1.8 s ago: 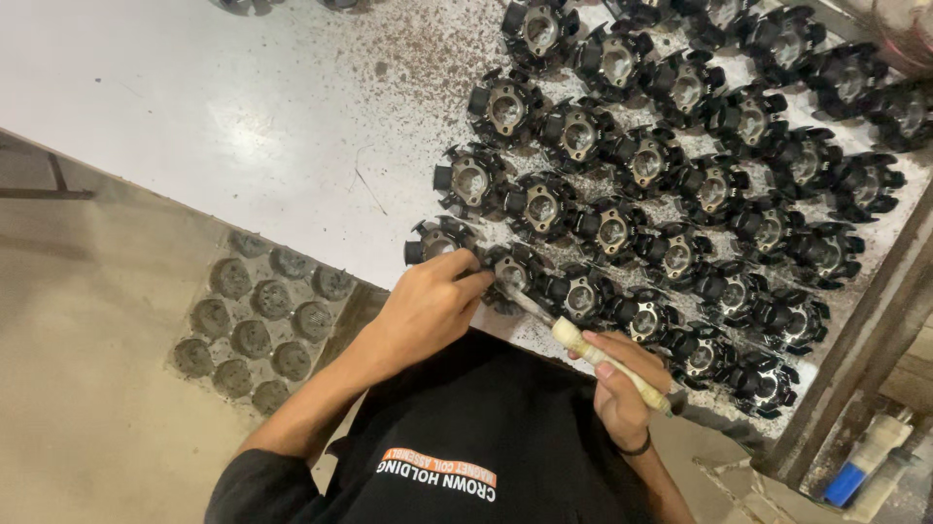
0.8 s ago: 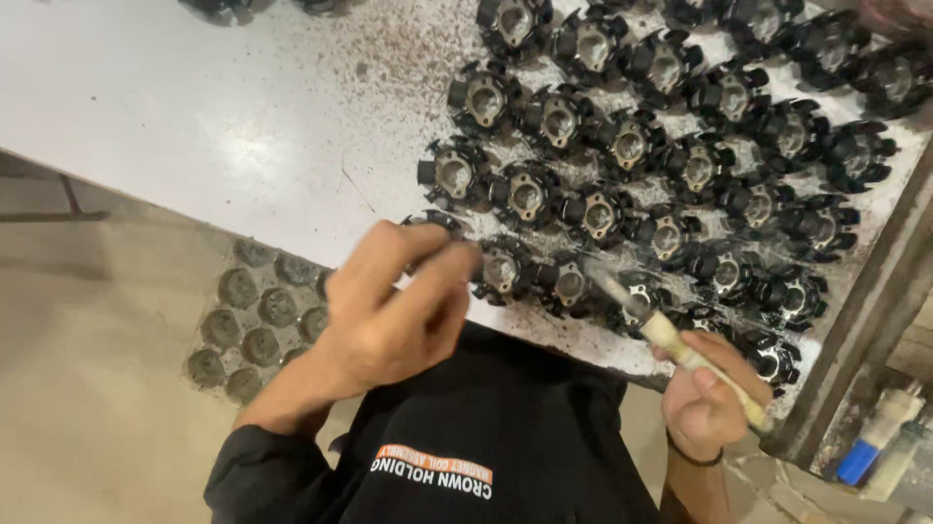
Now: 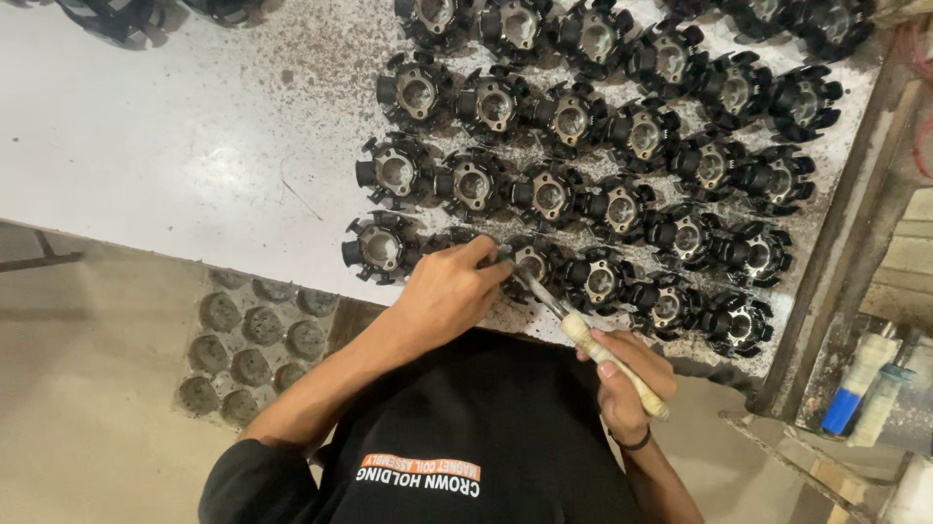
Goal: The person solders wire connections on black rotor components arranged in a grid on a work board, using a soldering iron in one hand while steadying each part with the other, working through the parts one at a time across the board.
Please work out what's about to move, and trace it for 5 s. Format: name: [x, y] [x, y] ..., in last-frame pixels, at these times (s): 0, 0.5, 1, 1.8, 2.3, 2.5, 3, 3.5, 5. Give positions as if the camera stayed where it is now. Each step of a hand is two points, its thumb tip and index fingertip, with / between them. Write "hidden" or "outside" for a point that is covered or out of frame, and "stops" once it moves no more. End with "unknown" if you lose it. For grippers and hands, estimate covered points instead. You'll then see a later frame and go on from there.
soldering iron with cream taped handle: [583, 336] [597, 329] [627, 331] [605, 260] [608, 258] [605, 258] [675, 218] [616, 191] [615, 189]
left hand: [493, 291]/[507, 269] [496, 280]/[508, 263] [498, 281]/[507, 261] [517, 206]/[525, 198] [522, 206]/[522, 203] [517, 203]/[525, 195] [511, 196]/[544, 183] [528, 128]/[537, 122] [535, 123]/[545, 113]
right hand: [608, 364]/[598, 330] [626, 362]/[613, 326] [665, 367]/[653, 335] [636, 290]/[626, 257] [637, 292]/[628, 257] [633, 290]/[625, 258] [713, 253]/[702, 219] [641, 220]/[639, 194] [636, 216]/[631, 191]

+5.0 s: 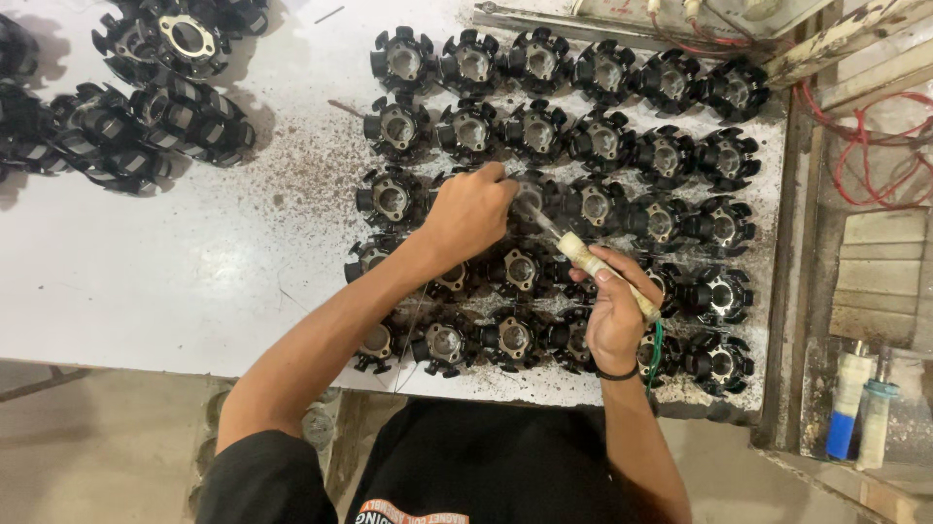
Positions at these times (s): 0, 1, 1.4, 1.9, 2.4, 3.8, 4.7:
soldering iron with cream taped handle: [580, 252] [593, 171] [593, 169] [595, 163] [643, 112] [600, 85] [596, 91]
thin silver solder wire: [414, 320] [407, 282] [412, 281] [416, 276] [406, 313] [409, 251] [420, 243]
left hand: [499, 204]/[507, 194] [499, 141]/[509, 132] [502, 134]/[511, 132] [503, 135]/[510, 134] [536, 73]/[546, 79] [502, 58]/[515, 52] [507, 57]/[516, 56]
right hand: [603, 273]/[595, 252] [620, 183]/[605, 166] [622, 177]/[606, 162] [628, 174]/[613, 157] [672, 127]/[659, 107] [629, 89]/[613, 78] [624, 96]/[609, 81]

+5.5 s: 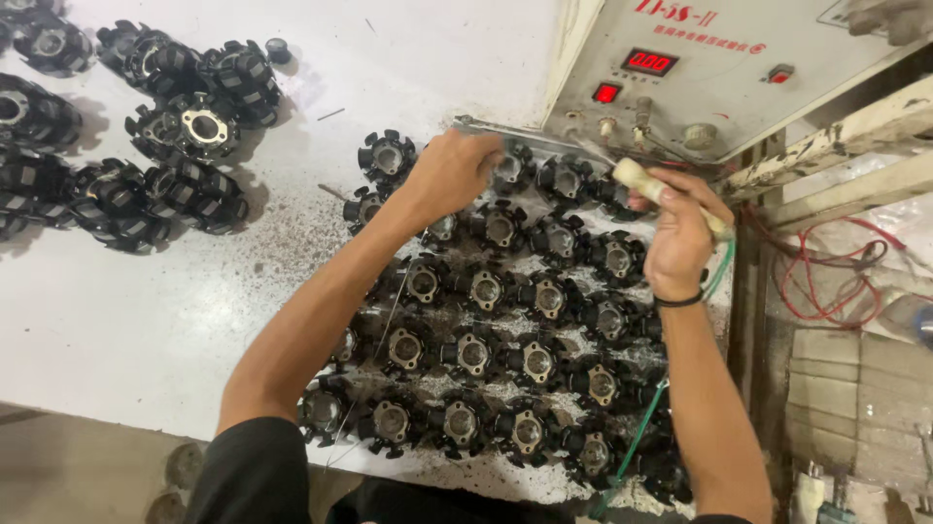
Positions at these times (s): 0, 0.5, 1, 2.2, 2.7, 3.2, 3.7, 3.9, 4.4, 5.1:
soldering iron with cream taped handle: [639, 179] [615, 218] [613, 217] [624, 212] [609, 277] [614, 272] [620, 273] [618, 273] [601, 323] [604, 334]
left hand: [499, 145]/[503, 150] [537, 177]/[552, 174] [543, 175]/[552, 172] [549, 174]/[551, 166] [520, 248]/[530, 237] [526, 246]/[540, 243] [531, 243]/[541, 238] [532, 241]/[539, 234] [509, 282]/[521, 272] [520, 298]/[522, 291]
right hand: [659, 195]/[647, 180] [635, 228]/[626, 215] [636, 228]/[626, 214] [658, 223]/[644, 206] [637, 291]/[625, 273] [647, 283]/[630, 266] [655, 285]/[640, 270] [650, 286]/[634, 271] [633, 337]/[621, 316] [636, 348]/[621, 330]

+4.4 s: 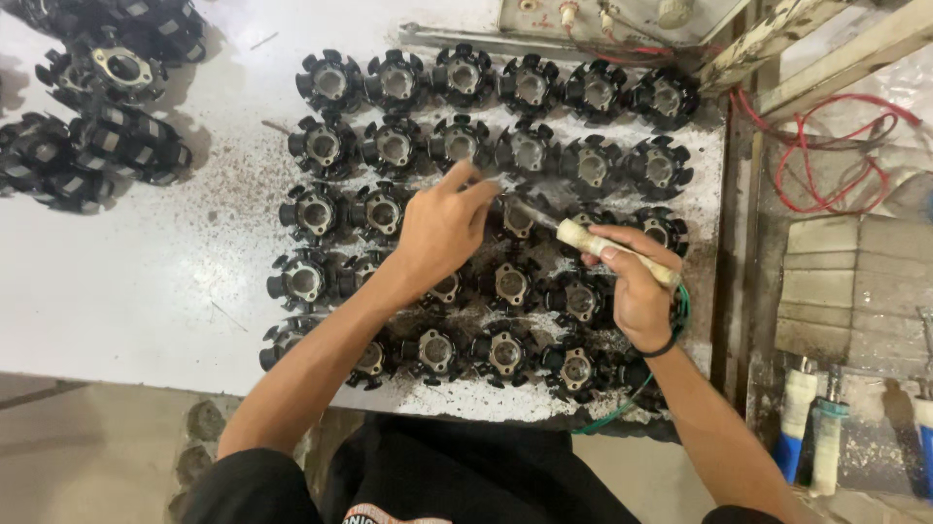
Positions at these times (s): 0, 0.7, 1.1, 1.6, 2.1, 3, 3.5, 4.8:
soldering iron with cream taped handle: [580, 237] [585, 249] [588, 261] [587, 257] [644, 272] [584, 333] [590, 334] [575, 413]
left hand: [479, 204]/[490, 191] [495, 222]/[496, 214] [496, 224]/[502, 223] [496, 221]/[505, 213] [482, 217]/[478, 206] [491, 296]/[494, 289] [488, 294]/[498, 286] [483, 366]/[489, 354]
right hand: [614, 248]/[602, 227] [619, 259]/[603, 243] [613, 278]/[600, 256] [618, 273]/[604, 250] [672, 300]/[660, 270] [618, 360]/[603, 329] [623, 362]/[609, 329] [605, 445]/[590, 410]

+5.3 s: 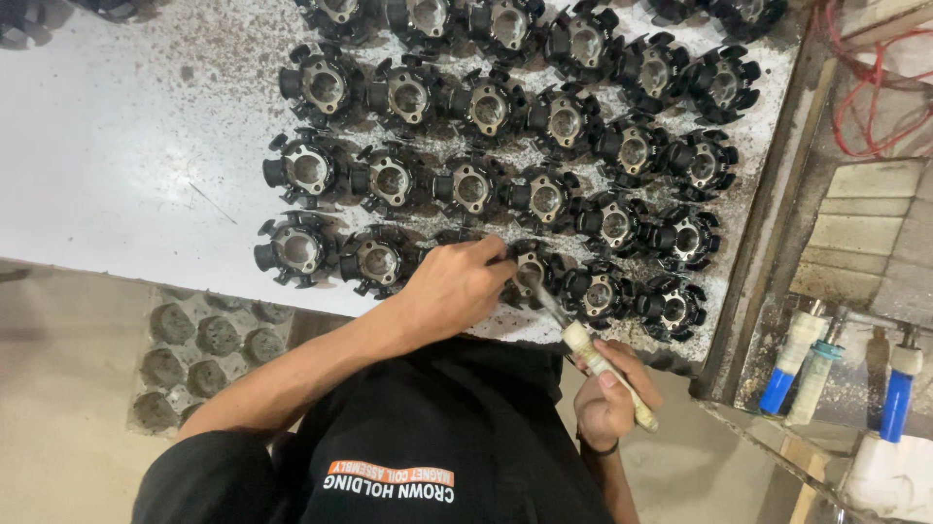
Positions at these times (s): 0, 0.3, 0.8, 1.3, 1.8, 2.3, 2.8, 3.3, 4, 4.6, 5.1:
soldering iron with cream taped handle: [585, 345] [588, 343] [688, 364] [615, 374] [612, 382] [612, 385] [620, 383] [679, 364] [636, 306] stops
left hand: [494, 285]/[503, 275] [501, 279]/[512, 266] [497, 294]/[535, 269] [540, 294]/[563, 284] [548, 307]/[570, 293] [548, 309]/[567, 296] [553, 308]/[572, 295] [575, 281]/[611, 265] [563, 238]/[576, 229] stops
right hand: [609, 380]/[602, 344] [609, 380]/[603, 345] [713, 403]/[711, 365] [641, 415]/[636, 380] [638, 422]/[630, 387] [637, 428]/[632, 391] [644, 426]/[638, 388] [701, 408]/[703, 373] [661, 341]/[658, 308] stops

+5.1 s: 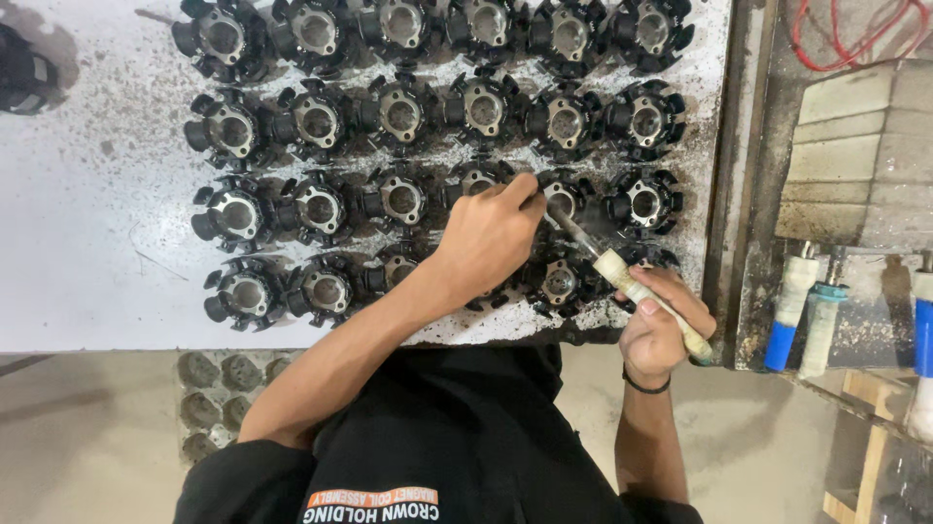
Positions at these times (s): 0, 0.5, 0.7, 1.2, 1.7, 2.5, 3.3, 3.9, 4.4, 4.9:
soldering iron with cream taped handle: [618, 272] [683, 223] [634, 184] [629, 183] [634, 180] [662, 175] [632, 95] [634, 93] [635, 88] outside
thin silver solder wire: hidden hidden hidden hidden hidden [417, 253] [396, 225] [406, 217] [396, 232] [386, 190]
left hand: [525, 223]/[530, 212] [526, 225]/[556, 202] [545, 105]/[585, 70] [525, 130]/[535, 121] [529, 125]/[539, 121] [534, 120]/[544, 106] [525, 46]/[537, 41] [530, 39]/[533, 39] [536, 35]/[538, 33] outside
right hand: [652, 309]/[641, 271] [720, 258]/[704, 226] [664, 208]/[658, 179] [662, 208]/[652, 183] [666, 203]/[656, 177] [704, 201]/[692, 170] [666, 116]/[655, 93] [667, 116]/[656, 91] [670, 109]/[658, 84] outside

